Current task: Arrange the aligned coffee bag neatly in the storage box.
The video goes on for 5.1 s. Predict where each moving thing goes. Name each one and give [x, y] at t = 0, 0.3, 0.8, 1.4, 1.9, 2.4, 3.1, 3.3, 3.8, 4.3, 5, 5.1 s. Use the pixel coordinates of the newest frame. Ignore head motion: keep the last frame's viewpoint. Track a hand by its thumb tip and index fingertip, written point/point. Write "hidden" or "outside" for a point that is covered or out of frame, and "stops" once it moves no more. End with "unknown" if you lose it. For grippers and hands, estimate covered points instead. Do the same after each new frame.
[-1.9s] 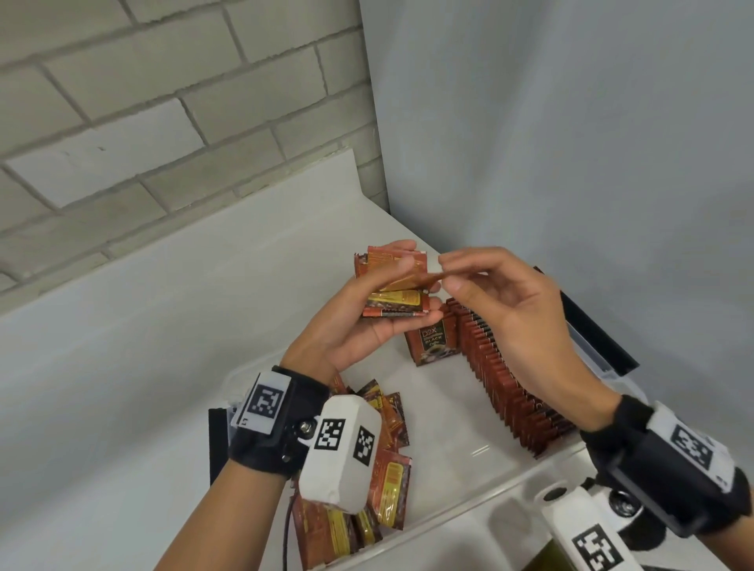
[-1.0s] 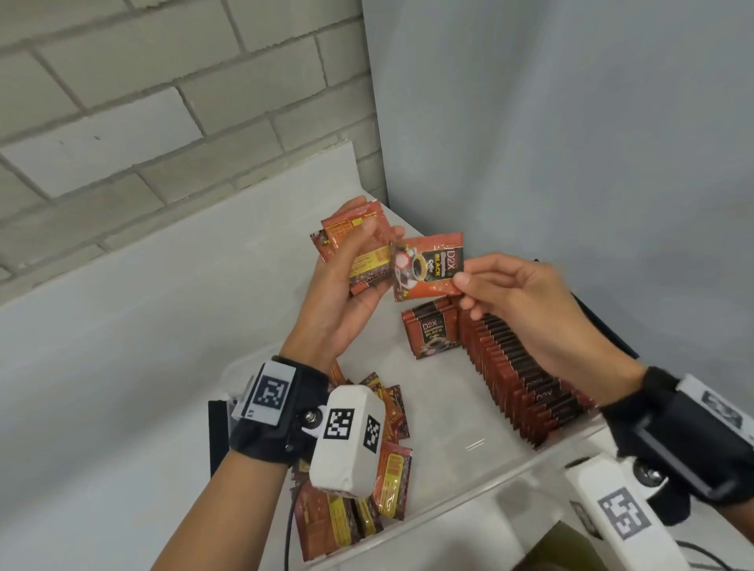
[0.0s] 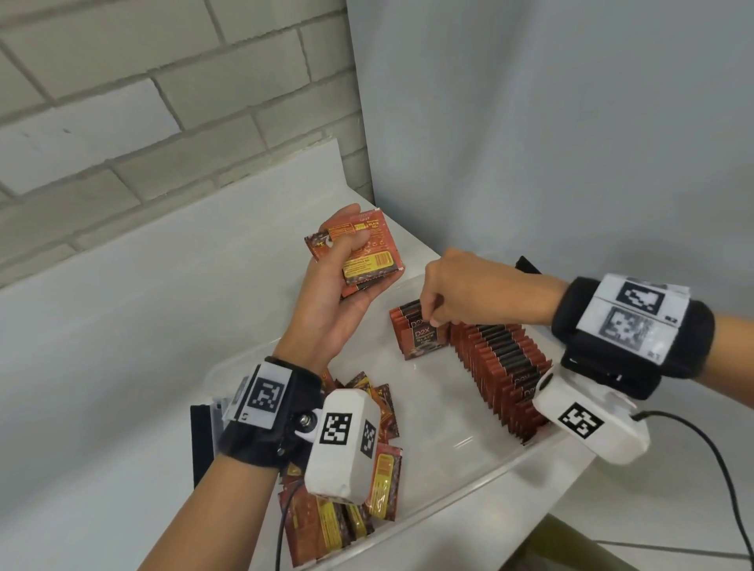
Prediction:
small stack of red coffee sachets: [359, 251] [364, 251] [368, 256] [376, 261] [355, 250] [353, 251] [349, 250] [353, 250] [344, 253] [360, 265] [367, 322] [375, 326]
red coffee sachet: [422, 333] [423, 333] [441, 380] [441, 380] [441, 380] [437, 387] hidden hidden hidden hidden hidden hidden
red coffee sachet: hidden hidden [388, 252] [425, 290] [417, 262] [423, 355] [417, 357] [409, 331] [420, 339] stops
left hand: [368, 237]/[367, 211] [376, 239]/[370, 211] [396, 244]/[386, 211] [409, 259]/[416, 238] [396, 247]/[389, 225] [362, 223]/[368, 223] [362, 222]/[367, 222] [363, 222]/[368, 223] [370, 237]/[372, 233] [388, 276]/[397, 256] [387, 341]/[391, 331] [396, 343]/[403, 332]
right hand: [426, 314]/[420, 317] [430, 311]/[424, 316] [417, 268]/[409, 261] [445, 261]/[431, 251] [425, 275]/[416, 276] [445, 392]/[458, 388] [433, 377]/[426, 371] [423, 331]/[433, 323] [411, 320]/[397, 307] [437, 373]/[430, 366] [426, 368]/[420, 349] [426, 371]/[419, 352]

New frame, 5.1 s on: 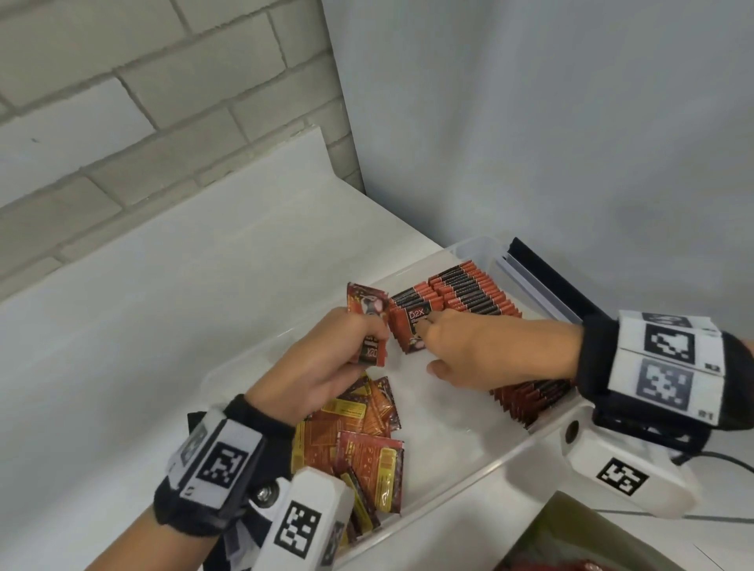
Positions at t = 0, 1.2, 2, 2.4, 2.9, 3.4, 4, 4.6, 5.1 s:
small stack of red coffee sachets: [369, 320] [376, 253] [376, 261] [357, 255] [351, 252] [349, 253] [357, 251] [352, 259] [366, 253]
red coffee sachet: hidden [385, 252] [426, 254] [420, 244] [421, 327] stops
red coffee sachet: hidden hidden hidden hidden hidden hidden [366, 253] [389, 235] [409, 279]
left hand: [391, 336]/[398, 325] [418, 261]/[420, 249] [425, 266]/[423, 240] [390, 227]/[407, 226] [362, 220]/[377, 225] [362, 234]/[374, 226] [378, 236]/[375, 229] [361, 209]/[406, 222] [405, 246]/[416, 233]
right hand: [423, 362]/[416, 343] [427, 307]/[425, 293] [444, 235]/[429, 223] [458, 250]/[449, 242] [432, 316]/[431, 315] [428, 312]/[431, 309] [436, 305]/[429, 305] [421, 254]/[418, 247] [426, 244]/[410, 237]

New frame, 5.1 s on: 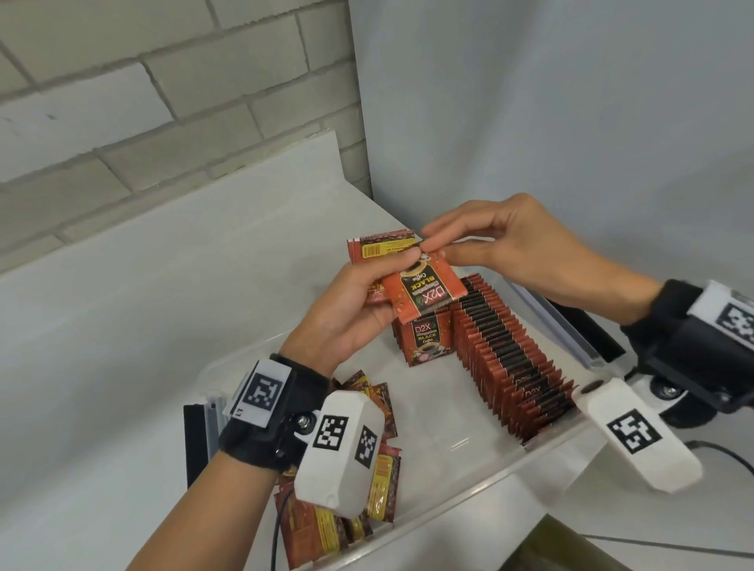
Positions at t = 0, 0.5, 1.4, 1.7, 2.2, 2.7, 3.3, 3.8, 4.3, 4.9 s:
small stack of red coffee sachets: [379, 257] [349, 243] [354, 250] [357, 252] [358, 252] [367, 249] [387, 267] [372, 246] [372, 246] [365, 245]
red coffee sachet: [423, 286] [412, 250] [424, 338] [428, 342] [428, 341] [428, 341] [430, 342] [430, 342] [430, 342] hidden
red coffee sachet: hidden hidden hidden hidden hidden [378, 254] [414, 216] [416, 248] [423, 251] [427, 337]
left hand: [419, 253]/[430, 242] [393, 231]/[400, 221] [371, 213]/[384, 220] [368, 214]/[385, 222] [377, 240]/[387, 223] [390, 236]/[396, 217] [369, 208]/[422, 221] [419, 256]/[423, 232] [427, 259]/[426, 231] [388, 227]/[397, 219]
right hand: [440, 253]/[424, 245] [412, 281]/[407, 276] [427, 324]/[422, 321] [427, 327]/[419, 323] [432, 322]/[429, 323] [426, 307]/[428, 306] [442, 226]/[438, 214] [445, 260]/[435, 247] [447, 239]/[437, 240] [427, 320]/[424, 315]

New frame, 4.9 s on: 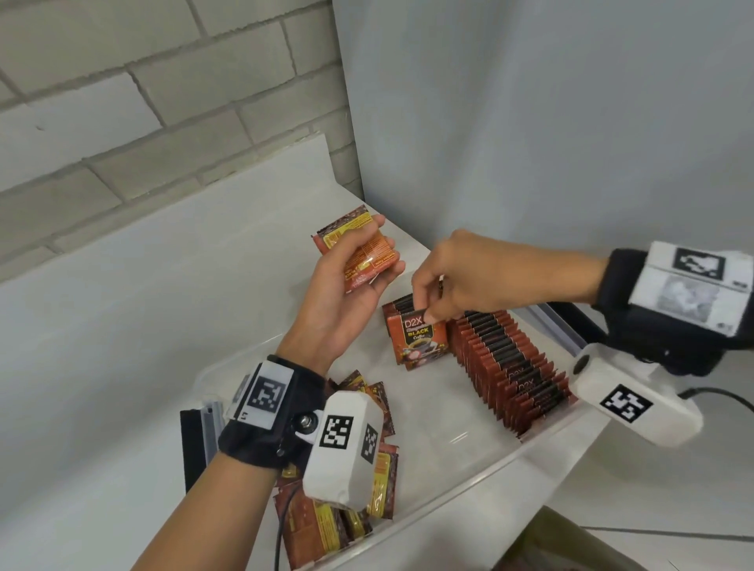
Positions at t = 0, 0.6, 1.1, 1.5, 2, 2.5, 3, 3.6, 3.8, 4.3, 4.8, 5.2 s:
small stack of red coffee sachets: [356, 246] [358, 245] [379, 235] [404, 249] [418, 261] [401, 235] [431, 329] [433, 341] [420, 341] stops
red coffee sachet: [419, 334] [425, 346] [427, 347] [427, 347] [427, 347] [427, 347] hidden hidden hidden hidden hidden hidden
left hand: [378, 227]/[387, 219] [375, 232]/[376, 225] [386, 236]/[398, 229] [399, 237]/[426, 246] [416, 263]/[420, 243] [403, 252]/[390, 227] [391, 248]/[385, 252] [419, 375]/[444, 351] [411, 378]/[433, 372] [379, 350]/[420, 301] [404, 387]/[434, 338] [397, 375]/[423, 348]
right hand: [420, 317]/[417, 313] [425, 334]/[423, 328] [420, 265]/[409, 262] [410, 221]/[397, 223] [406, 223]/[400, 220] [421, 229]/[422, 229] [424, 307]/[416, 303] [422, 325]/[412, 320] [435, 367]/[435, 374] [420, 381]/[431, 374] [421, 379]/[429, 374] [428, 367]/[444, 373]

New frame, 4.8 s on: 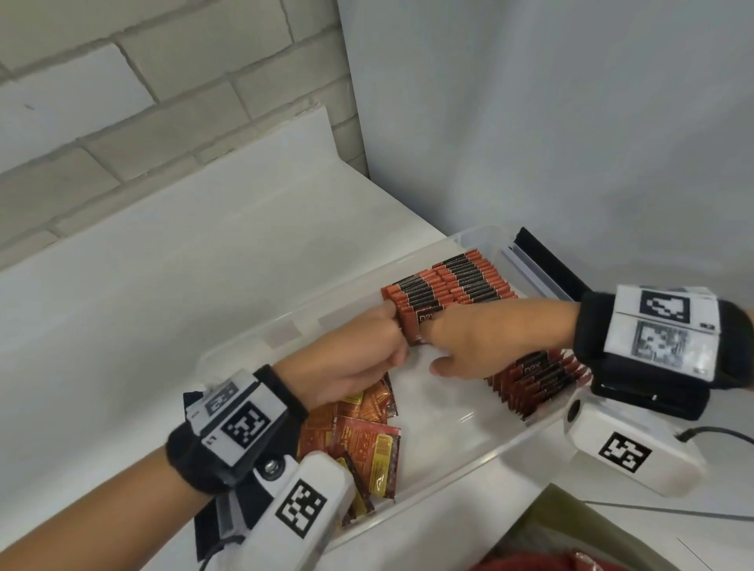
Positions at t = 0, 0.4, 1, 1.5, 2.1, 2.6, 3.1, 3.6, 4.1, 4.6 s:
bunch of orange-red coffee sachets: [364, 465] [364, 465] [364, 465] [364, 465] [320, 484] [306, 470] [369, 314] [437, 190] [450, 255] [452, 281]
left hand: [406, 370]/[437, 320] [400, 358]/[426, 330] [405, 361]/[425, 333] [354, 342]/[389, 311] [322, 491]/[336, 406] [315, 459]/[320, 446] [376, 259]/[386, 261] [483, 204]/[492, 166] [451, 235]/[458, 224] [457, 259]/[456, 245]
right hand: [424, 361]/[432, 356] [431, 350]/[448, 355] [437, 334]/[439, 342] [408, 365]/[404, 364] [336, 465]/[351, 419] [329, 455]/[337, 452] [382, 317]/[353, 285] [450, 198]/[410, 191] [452, 249]/[473, 199] [481, 253]/[465, 241]

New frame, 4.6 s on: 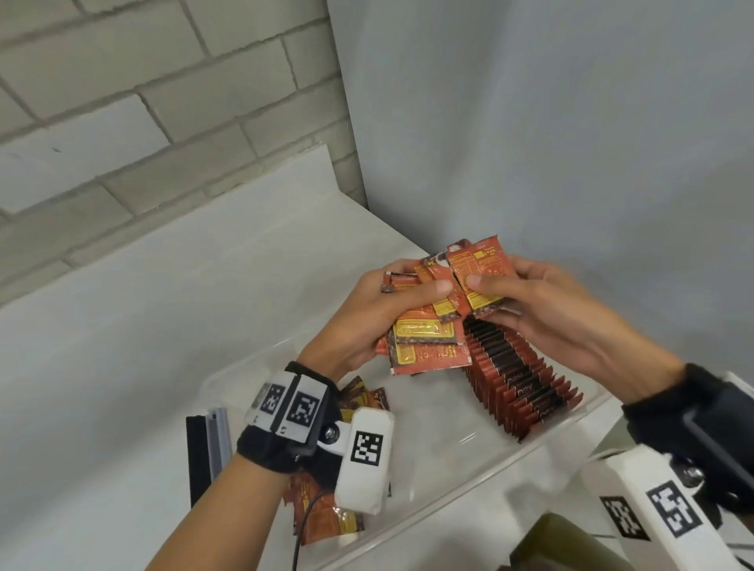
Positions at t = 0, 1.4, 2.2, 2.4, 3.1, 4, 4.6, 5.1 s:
bunch of orange-red coffee sachets: [442, 306] [446, 274] [439, 296] [446, 297] [443, 314] [447, 336] [446, 339] [452, 334]
left hand: [448, 285]/[447, 272] [428, 263]/[432, 243] [444, 272]/[480, 281] [417, 235]/[490, 284] [480, 336]/[485, 325] [488, 333]/[489, 320] [471, 286]/[481, 306] [455, 269]/[484, 299]
right hand: [470, 279]/[456, 268] [480, 287]/[458, 274] [442, 296]/[457, 237] [441, 302]/[452, 223] [423, 382]/[427, 282] [418, 373]/[409, 291] [414, 390]/[420, 282] [422, 382]/[419, 282]

